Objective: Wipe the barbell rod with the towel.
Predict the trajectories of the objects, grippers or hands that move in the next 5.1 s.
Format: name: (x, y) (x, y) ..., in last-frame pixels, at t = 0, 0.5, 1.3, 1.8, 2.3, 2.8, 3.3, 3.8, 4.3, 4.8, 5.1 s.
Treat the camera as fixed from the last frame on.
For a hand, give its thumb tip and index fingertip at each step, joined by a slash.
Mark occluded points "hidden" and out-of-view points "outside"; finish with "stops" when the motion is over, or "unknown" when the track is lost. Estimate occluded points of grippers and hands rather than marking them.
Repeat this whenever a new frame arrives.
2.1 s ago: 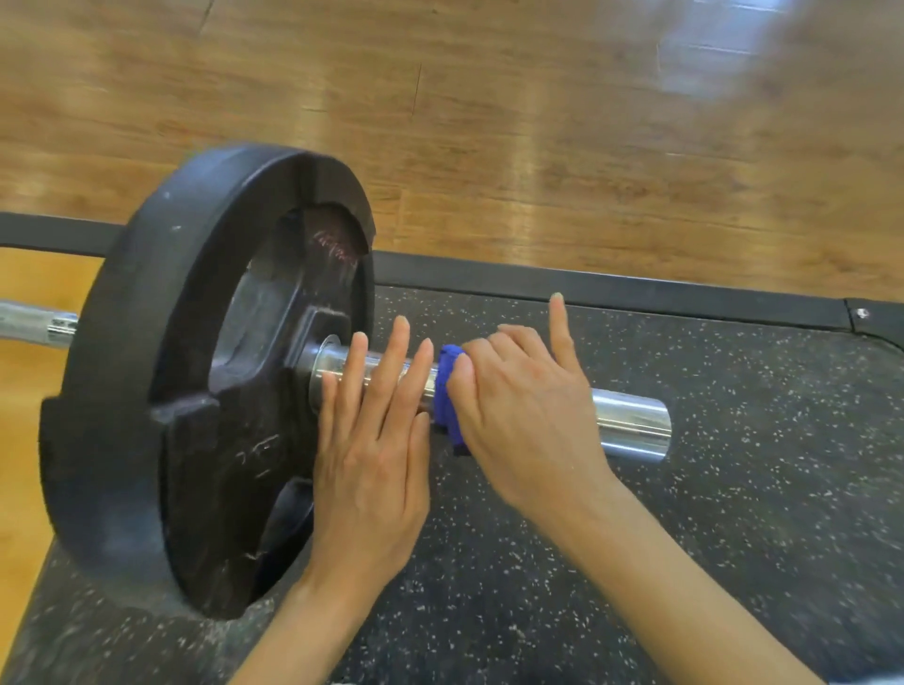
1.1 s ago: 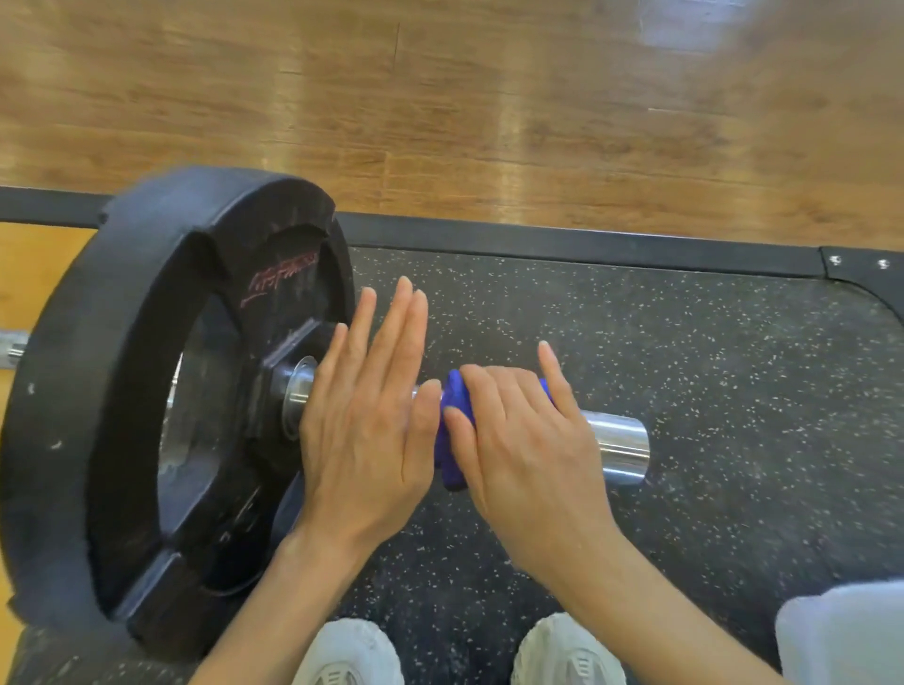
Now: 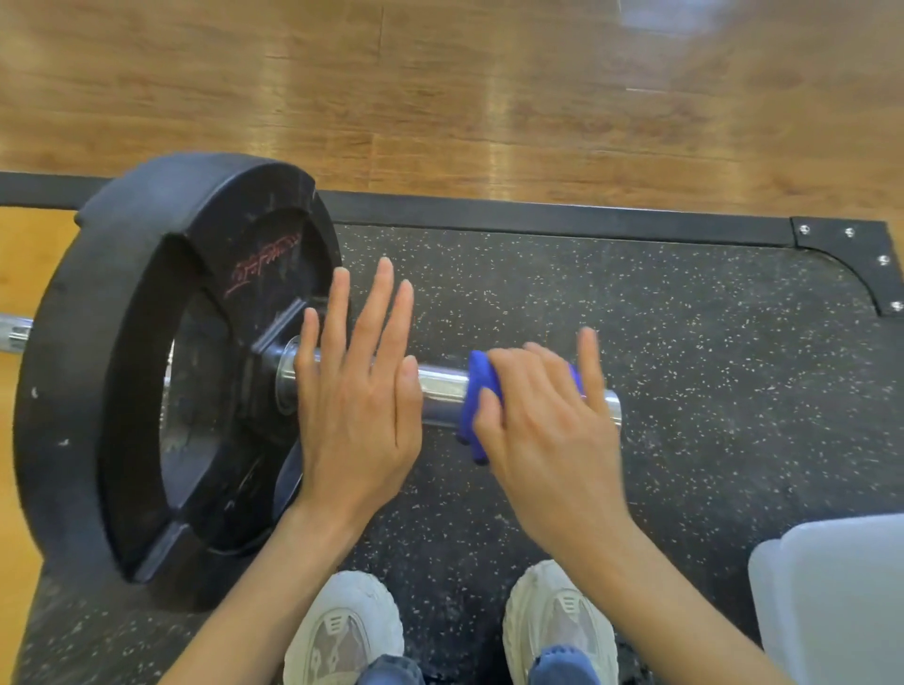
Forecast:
blue towel: (487, 395) (496, 377) (548, 372) (547, 300) (573, 224) (560, 174) (559, 168) (557, 187) (510, 221) (541, 303) (544, 337)
barbell with black weight plate: (282, 376) (286, 373) (295, 345) (306, 287) (318, 223) (320, 180) (318, 178) (321, 194) (313, 243) (301, 303) (292, 333)
left hand: (398, 351)/(398, 281) (430, 356)/(439, 318) (432, 316)/(441, 293) (452, 283)/(455, 233) (463, 189)/(467, 170) (466, 127)/(466, 128) (465, 123)/(464, 124) (467, 145)/(466, 133) (460, 216)/(461, 178) (457, 287)/(456, 235) (454, 293)/(440, 254)
right hand: (515, 385)/(507, 386) (499, 374)/(499, 362) (561, 348)/(555, 335) (527, 302)/(554, 257) (556, 223)/(588, 178) (529, 192)/(554, 133) (528, 180)/(554, 126) (568, 150)/(566, 154) (519, 211)/(517, 218) (572, 269)/(555, 310) (562, 299)/(558, 349)

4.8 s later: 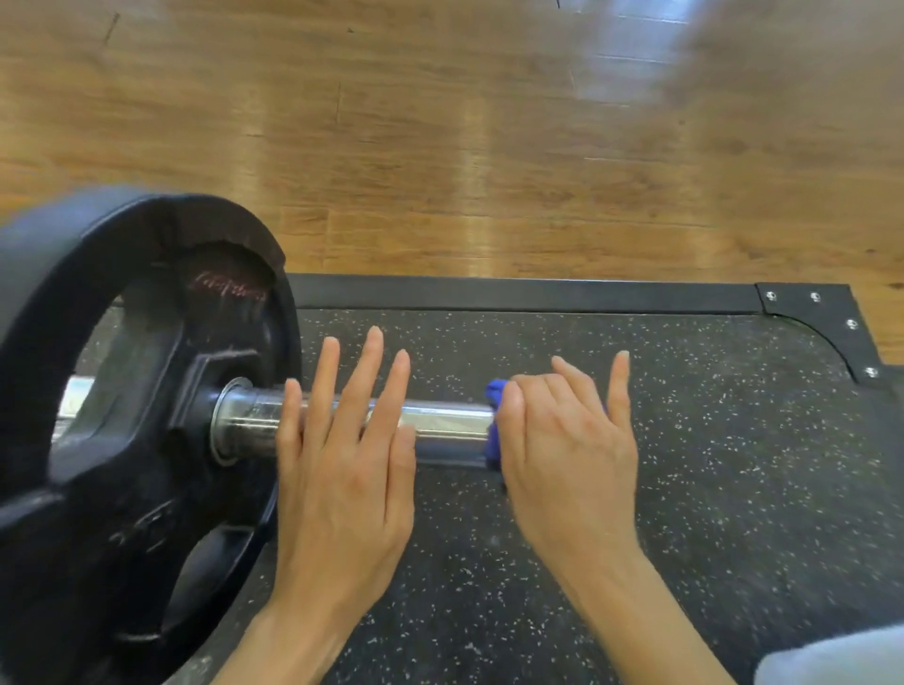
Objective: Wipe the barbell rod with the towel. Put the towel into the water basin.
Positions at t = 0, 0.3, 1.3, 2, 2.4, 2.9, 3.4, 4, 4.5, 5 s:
blue towel: (499, 417) (502, 461) (510, 489) (530, 492) (541, 458) (626, 511) (668, 444) outside hidden hidden
barbell with black weight plate: (229, 421) (219, 455) (215, 464) (215, 446) (215, 440) (224, 446) (194, 435) stops
left hand: (399, 414)/(399, 348) (397, 419)/(385, 364) (461, 457)/(462, 406) (456, 432)/(458, 384) (461, 426)/(459, 375) (477, 456)/(463, 374) (429, 672)/(441, 554) unknown
right hand: (530, 384)/(517, 419) (519, 422)/(520, 469) (488, 490)/(503, 448) (495, 512)/(524, 444) (494, 468)/(548, 406) (613, 501)/(612, 452) (652, 439)/(647, 388) outside/(864, 334) unknown

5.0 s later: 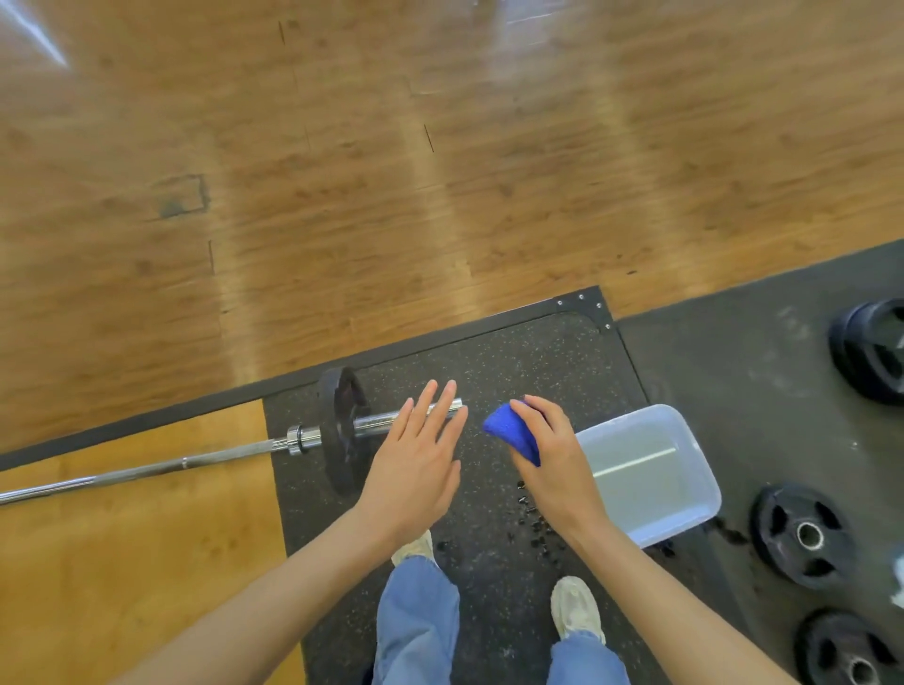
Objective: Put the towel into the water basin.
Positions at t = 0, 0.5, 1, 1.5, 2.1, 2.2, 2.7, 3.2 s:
blue towel: (511, 429) (607, 490) (615, 527) (614, 556) (619, 514) (610, 514) (594, 519) (589, 529)
left hand: (447, 467)/(453, 410) (563, 536)/(552, 474) (581, 533)/(574, 493) (593, 547)/(592, 521) (605, 497)/(626, 507) (611, 494)/(621, 500) (572, 503)/(583, 502) (552, 525)/(563, 512)
right hand: (514, 451)/(512, 404) (612, 513)/(602, 459) (620, 547)/(613, 493) (608, 573)/(623, 504) (619, 508)/(611, 498) (617, 508)/(605, 489) (618, 524)/(614, 510) (617, 533)/(608, 527)

